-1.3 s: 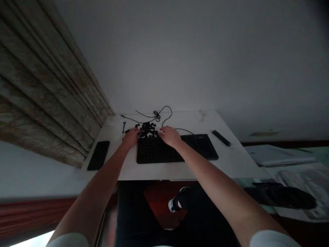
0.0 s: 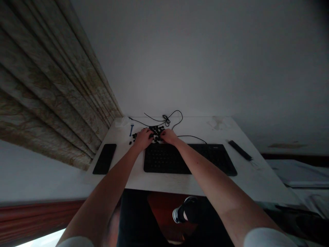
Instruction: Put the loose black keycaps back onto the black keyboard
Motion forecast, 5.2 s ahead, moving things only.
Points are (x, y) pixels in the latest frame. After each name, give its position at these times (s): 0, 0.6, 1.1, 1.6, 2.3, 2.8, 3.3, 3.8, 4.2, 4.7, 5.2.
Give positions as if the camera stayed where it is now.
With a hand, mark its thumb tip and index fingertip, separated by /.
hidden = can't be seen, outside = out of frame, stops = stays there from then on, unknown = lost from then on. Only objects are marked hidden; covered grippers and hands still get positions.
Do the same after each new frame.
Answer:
black keycap: hidden (167, 135) (178, 147) (186, 151) (187, 156) (194, 157) (211, 168) (231, 152) (225, 150) stops
left hand: (153, 138)/(154, 134) (146, 137)/(148, 136) (171, 145)/(172, 142) (149, 153)/(152, 152) (146, 154)/(149, 153) (147, 154)/(149, 153) (161, 163)/(164, 159) (209, 172)/(208, 165) stops
right hand: (162, 137)/(160, 138) (168, 133)/(166, 133) (179, 150)/(178, 146) (190, 152)/(188, 151) (188, 161)/(187, 153) (195, 159)/(195, 156) (212, 170)/(210, 166) (230, 153)/(228, 153) (225, 153)/(224, 153) (224, 154)/(225, 148) (224, 150)/(233, 150)

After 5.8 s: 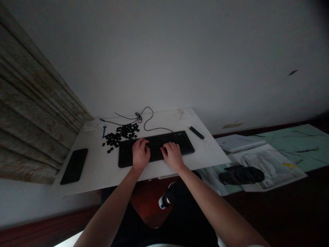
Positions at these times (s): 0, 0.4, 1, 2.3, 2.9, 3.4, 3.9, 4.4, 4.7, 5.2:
black keycap: hidden hidden (121, 133) (131, 144) (134, 151) (154, 158) (146, 156) (137, 154) (138, 155) (140, 155)
left hand: (145, 147)/(149, 143) (124, 138)/(125, 135) (119, 137)/(122, 137) (126, 147)/(127, 145) (122, 151)/(124, 150) (118, 152)/(121, 149) (121, 155)/(124, 151) (121, 154)/(123, 150) (121, 154)/(123, 151) (112, 150)/(115, 147)
right hand: (162, 148)/(163, 150) (161, 149)/(162, 150) (161, 149)/(163, 151) (131, 147)/(134, 143) (133, 154)/(134, 151) (152, 161)/(154, 156) (144, 157)/(146, 155) (137, 156)/(137, 156) (138, 157)/(139, 154) (140, 157)/(142, 153)

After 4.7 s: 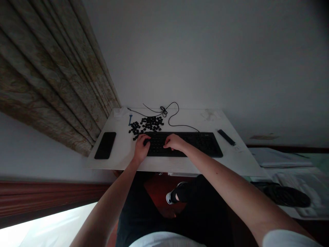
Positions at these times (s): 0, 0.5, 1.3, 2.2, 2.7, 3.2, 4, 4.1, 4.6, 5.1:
black keycap: hidden hidden hidden (179, 143) (178, 144) (182, 145) (159, 150) (157, 149) stops
left hand: (148, 143)/(151, 140) (140, 138)/(143, 135) (146, 130)/(147, 128) (179, 145)/(177, 142) (172, 144)/(172, 143) (144, 144)/(147, 143) (144, 149)/(148, 145) stops
right hand: (163, 149)/(166, 147) (165, 149)/(168, 147) (179, 146)/(179, 149) (179, 148)/(177, 143) (179, 148)/(177, 144) (182, 146)/(182, 147) (159, 151)/(158, 151) stops

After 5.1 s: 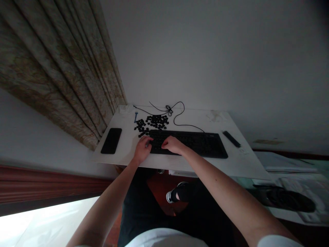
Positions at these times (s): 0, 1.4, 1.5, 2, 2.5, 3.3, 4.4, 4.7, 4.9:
left hand: (148, 145)/(153, 142) (161, 151)/(163, 149) (161, 150)/(163, 149) (161, 150)/(163, 149) (155, 146)/(158, 143) (151, 143)/(154, 142) stops

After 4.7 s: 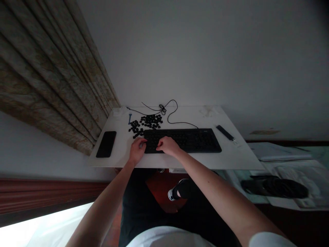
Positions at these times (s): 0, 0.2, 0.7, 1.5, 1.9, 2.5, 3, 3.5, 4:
left hand: (144, 144)/(147, 143) (144, 144)/(147, 142) (143, 144)/(147, 142) (146, 146)/(149, 143) (145, 145)/(148, 143) (147, 146)/(150, 143) (153, 151)/(156, 147) (153, 153)/(159, 148) (155, 153)/(160, 149)
right hand: (157, 150)/(158, 149) (157, 150)/(156, 147) (156, 149)/(156, 148) (156, 150)/(156, 150) (156, 150)/(156, 150) (156, 150)/(156, 150) (157, 150)/(157, 150) (165, 151)/(165, 150) (168, 149)/(168, 149)

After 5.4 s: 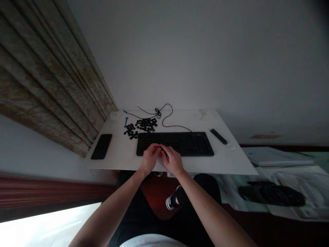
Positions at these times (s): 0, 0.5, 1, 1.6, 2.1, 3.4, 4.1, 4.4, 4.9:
black keycap: (160, 148) (161, 149) (155, 144) (147, 142) (147, 144) hidden hidden hidden hidden
black keycap: hidden hidden hidden hidden hidden hidden (160, 143) (163, 144) (169, 140)
left hand: (160, 149)/(161, 147) (151, 150)/(153, 144) (141, 150)/(142, 143) (141, 151)/(143, 144) (140, 150)/(141, 143) (133, 138)/(136, 137) (157, 143)/(157, 140) (162, 145)/(162, 142) (142, 150)/(144, 146)
right hand: (163, 153)/(160, 146) (162, 153)/(159, 150) (155, 145)/(154, 145) (147, 144)/(147, 145) (147, 145)/(148, 144) (165, 144)/(166, 147) (163, 148)/(165, 145) (165, 148)/(162, 145) (170, 143)/(167, 140)

